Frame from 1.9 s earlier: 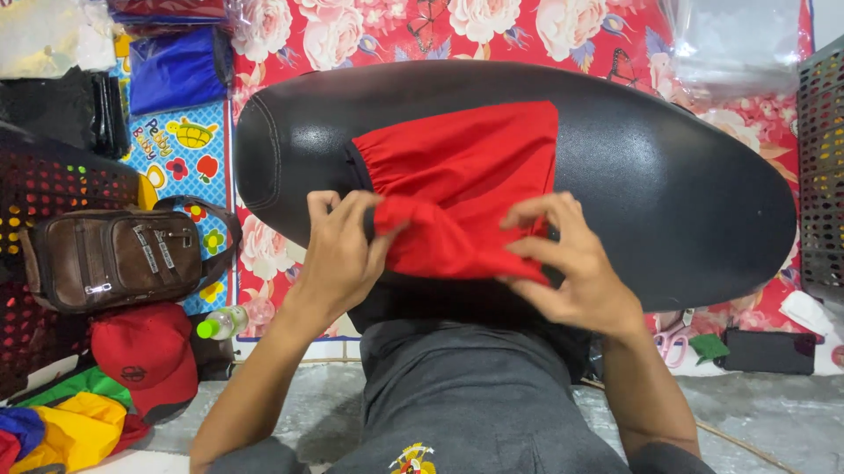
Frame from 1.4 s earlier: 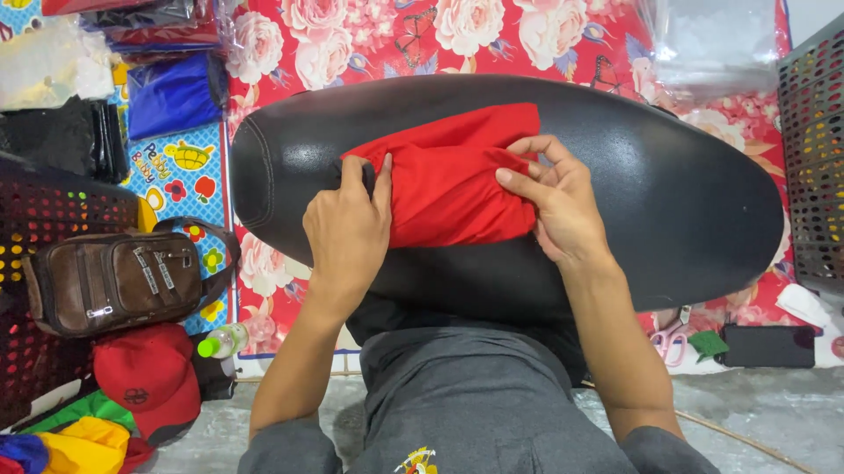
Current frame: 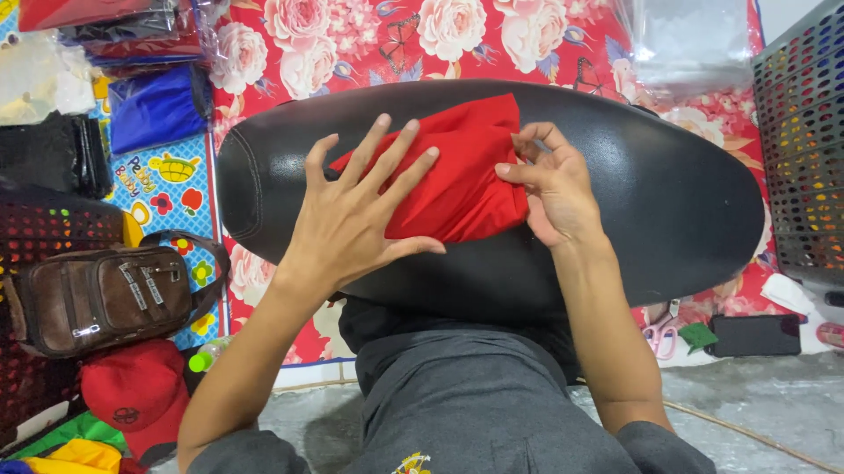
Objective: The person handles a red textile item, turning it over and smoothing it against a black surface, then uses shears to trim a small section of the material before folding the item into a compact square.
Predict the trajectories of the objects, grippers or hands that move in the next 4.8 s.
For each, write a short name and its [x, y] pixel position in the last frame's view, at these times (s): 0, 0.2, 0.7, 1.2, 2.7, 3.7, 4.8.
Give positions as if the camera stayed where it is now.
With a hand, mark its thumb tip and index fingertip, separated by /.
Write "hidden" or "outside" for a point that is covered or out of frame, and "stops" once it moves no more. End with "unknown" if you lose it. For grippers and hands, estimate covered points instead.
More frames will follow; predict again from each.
red fabric cover with black elastic trim: [446, 171] [445, 169] [446, 169] [443, 166] [441, 170] [435, 140] [542, 185]
left hand: [447, 247]/[429, 142] [444, 244]/[419, 140] [444, 239]/[408, 134] [446, 242]/[406, 134] [381, 174]/[382, 140] [386, 184]/[359, 159] [451, 150]/[459, 124]
right hand: [504, 174]/[522, 141] [498, 184]/[525, 134] [508, 214]/[517, 204] [503, 218]/[510, 199] [399, 229]/[407, 153] [398, 242]/[428, 177] [584, 218]/[563, 209]

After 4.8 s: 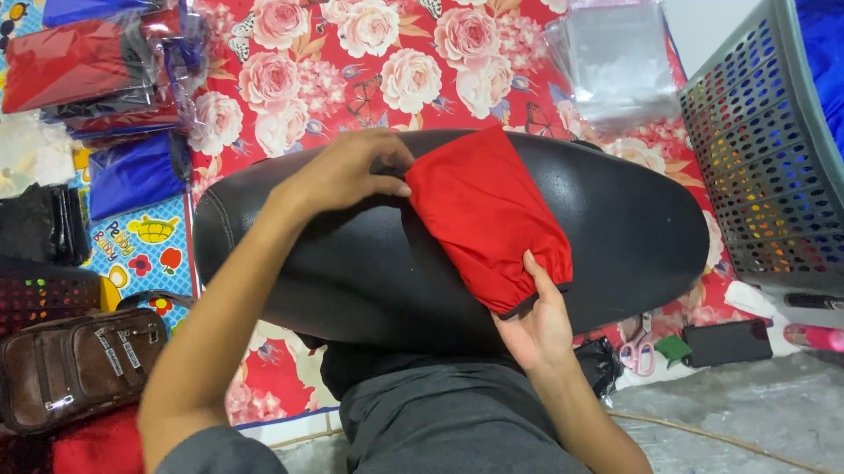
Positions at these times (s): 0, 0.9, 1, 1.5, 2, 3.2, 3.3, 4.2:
left hand: [403, 192]/[408, 169] [426, 172]/[425, 162] [429, 162]/[428, 157] [433, 171]/[429, 160] [419, 178]/[416, 153] [395, 179]/[400, 149] [399, 175]/[399, 159] [421, 214]/[421, 215]
right hand: [528, 246]/[512, 239] [538, 253]/[526, 248] [536, 254]/[524, 249] [534, 253]/[521, 249] [538, 258]/[521, 252] [530, 262]/[522, 249] [529, 263]/[524, 251] [556, 267]/[521, 250]

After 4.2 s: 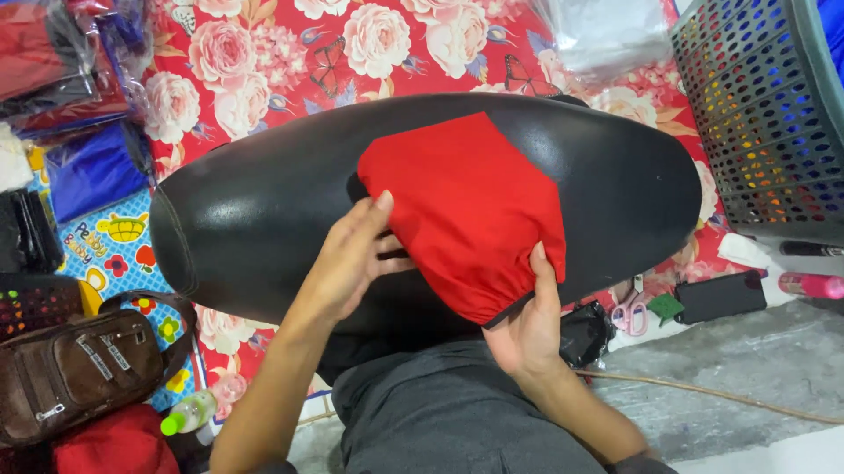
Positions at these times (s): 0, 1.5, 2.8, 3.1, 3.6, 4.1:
red fabric cover with black elastic trim: [468, 213] [440, 224] [444, 186] [455, 198] [460, 218] [467, 220]
left hand: [393, 199]/[398, 197] [438, 268]/[425, 229] [369, 194]/[345, 153] [360, 190]/[355, 166] [359, 237]/[353, 213] [350, 252]/[361, 214]
right hand: [544, 243]/[508, 226] [481, 193]/[479, 153] [539, 238]/[543, 213] [542, 228]/[535, 220] [523, 229]/[523, 213] [538, 235]/[535, 223]

